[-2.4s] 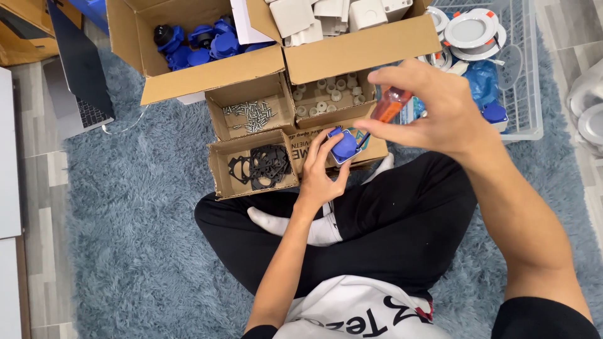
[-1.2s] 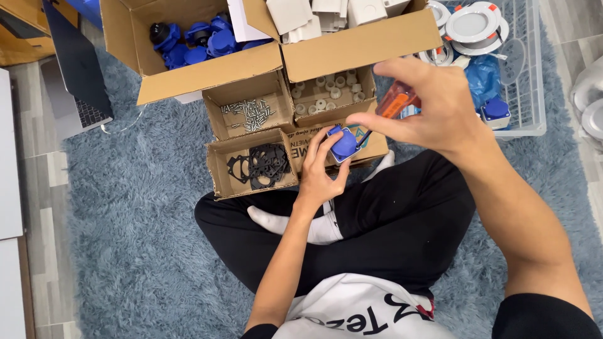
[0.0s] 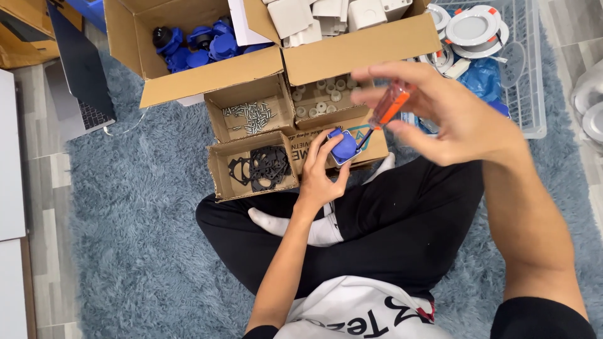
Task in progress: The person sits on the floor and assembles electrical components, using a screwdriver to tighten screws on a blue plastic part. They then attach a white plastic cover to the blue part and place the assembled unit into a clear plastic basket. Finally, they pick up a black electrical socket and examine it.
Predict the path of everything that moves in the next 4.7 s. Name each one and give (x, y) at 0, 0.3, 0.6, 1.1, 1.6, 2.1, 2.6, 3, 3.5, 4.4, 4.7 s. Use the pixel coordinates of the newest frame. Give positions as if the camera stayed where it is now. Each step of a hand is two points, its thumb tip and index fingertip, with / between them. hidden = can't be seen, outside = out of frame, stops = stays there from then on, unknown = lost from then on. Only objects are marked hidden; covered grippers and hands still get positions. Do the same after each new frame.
orange-handled screwdriver: (386, 110) (383, 110) (384, 110) (383, 110) (388, 108) (347, 91) (288, 101) (318, 97) (442, 154) (445, 199) (449, 194)
small silver screw: hidden hidden hidden hidden hidden hidden hidden (245, 96) (320, 148) (319, 207) (330, 213)
left hand: (347, 161)/(341, 137) (347, 161)/(341, 136) (347, 161)/(341, 136) (347, 161)/(341, 136) (346, 162)/(341, 137) (352, 158)/(335, 135) (356, 157)/(332, 132) (357, 157)/(332, 132) (339, 209)/(329, 190) (318, 211)/(316, 206) (324, 214)/(326, 213)
right hand: (392, 124)/(374, 76) (372, 128)/(371, 82) (352, 112)/(376, 76) (371, 127)/(371, 83) (372, 110)/(389, 65) (361, 92)/(389, 75) (287, 107)/(297, 93) (322, 94)/(345, 79) (467, 155)/(492, 150) (475, 202)/(503, 189) (480, 201)/(508, 180)

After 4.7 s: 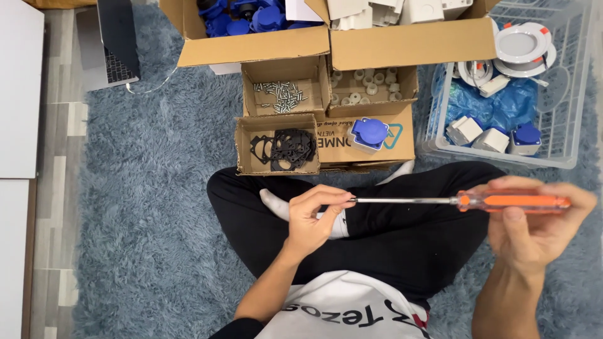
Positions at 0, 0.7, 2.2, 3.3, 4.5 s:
orange-handled screwdriver: (479, 201) (486, 144) (446, 86) (449, 83) (443, 92)
small silver screw: (352, 200) (396, 165) (398, 138) stops
left hand: (346, 200)/(349, 199) (380, 148)/(383, 126) (382, 157)/(372, 126) stops
right hand: (511, 212)/(545, 195) (502, 144)/(546, 104) (422, 94)/(461, 39) (423, 90)/(456, 42) (413, 101)/(441, 56)

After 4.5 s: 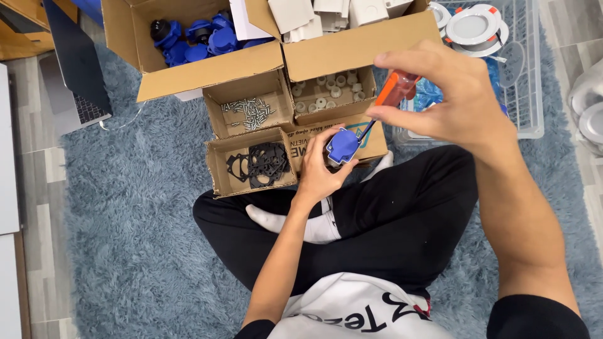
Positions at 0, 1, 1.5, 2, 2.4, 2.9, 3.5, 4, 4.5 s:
orange-handled screwdriver: (390, 95) (387, 93) (387, 91) (383, 92) (388, 96) (388, 105) (385, 94) (384, 99) (373, 85)
right hand: (366, 106)/(379, 63) (383, 111)/(375, 59) (346, 104)/(380, 55) (378, 113)/(371, 60) (351, 98)/(380, 58) (397, 111)/(369, 61) (356, 104)/(370, 57) (379, 115)/(382, 57) (403, 85)/(427, 48)

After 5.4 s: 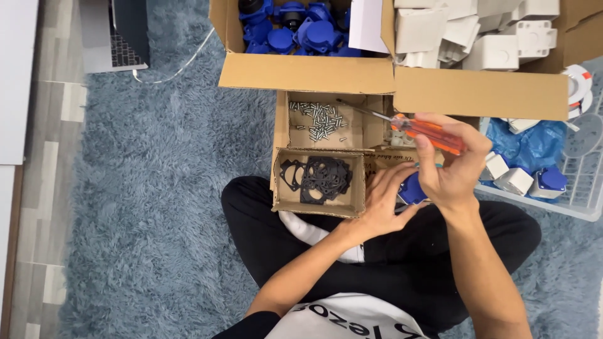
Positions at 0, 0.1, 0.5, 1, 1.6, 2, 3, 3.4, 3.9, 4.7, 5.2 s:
orange-handled screwdriver: (415, 127) (407, 128) (409, 131) (493, 206) (512, 275) (493, 278) (496, 281) (506, 281) (555, 281) (559, 223) (533, 211)
blue socket with white base: (412, 188) (410, 191) (410, 191) (422, 196) stops
small silver screw: (339, 100) (338, 102) (338, 112) (370, 144) (371, 225) (376, 252) (374, 256) (385, 263) (449, 290) (482, 247) (474, 242)
left hand: (426, 205)/(415, 168) (422, 205)/(414, 169) (424, 208)/(416, 167) (429, 259)/(414, 212) (376, 254)/(373, 233) (377, 262)/(378, 251) (372, 264)/(373, 260) (381, 266)/(384, 266) (423, 240)/(432, 226) (426, 215)/(426, 186) (424, 215)/(426, 184)
right hand: (418, 130)/(445, 122) (401, 130)/(430, 121) (412, 134)/(440, 127) (524, 222)/(554, 225) (553, 295)/(575, 286) (534, 295)/(548, 285) (536, 294)/(551, 285) (538, 300)/(568, 285) (571, 283)/outside (550, 216)/outside (501, 213)/(559, 184)

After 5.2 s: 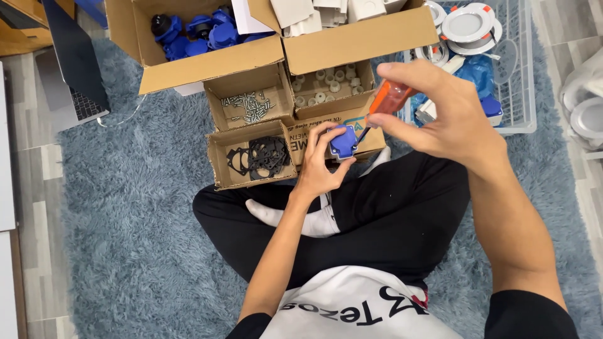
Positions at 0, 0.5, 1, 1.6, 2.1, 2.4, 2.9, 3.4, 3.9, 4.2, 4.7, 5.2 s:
orange-handled screwdriver: (384, 105) (382, 106) (388, 105) (386, 112) (388, 112) (389, 113) (386, 111) (384, 114) (382, 116) (384, 119) (384, 112) (384, 117)
right hand: (371, 119)/(383, 73) (363, 112)/(371, 74) (365, 114)/(380, 70) (388, 128)/(370, 82) (360, 118)/(376, 83) (350, 127)/(388, 77) (375, 130)/(379, 82) (369, 125)/(366, 85) (366, 129)/(367, 92) (341, 131)/(374, 90) (378, 127)/(370, 84) (346, 116)/(375, 89)

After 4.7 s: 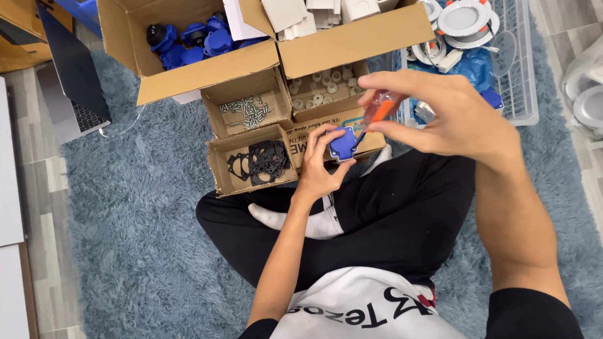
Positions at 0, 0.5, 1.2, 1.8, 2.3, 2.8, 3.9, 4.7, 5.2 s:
orange-handled screwdriver: (378, 112) (379, 117) (371, 115) (445, 125) (404, 192) (395, 216) (565, 190) (387, 212) (381, 205)
blue socket with white base: (343, 145) (344, 145) (342, 145) (343, 145) (356, 160) (361, 202) hidden (351, 206) (347, 199)
left hand: (353, 159)/(342, 132) (354, 159)/(342, 132) (354, 159)/(342, 132) (354, 160)/(342, 133) (363, 177)/(344, 142) (369, 234)/(352, 182) unknown
right hand: (373, 128)/(362, 85) (340, 117)/(368, 89) (357, 134)/(355, 92) (426, 117)/(498, 70) (403, 155)/(386, 153) (378, 208)/(365, 179) (530, 168)/(539, 167) (372, 226)/(357, 182) (365, 221)/(356, 181)

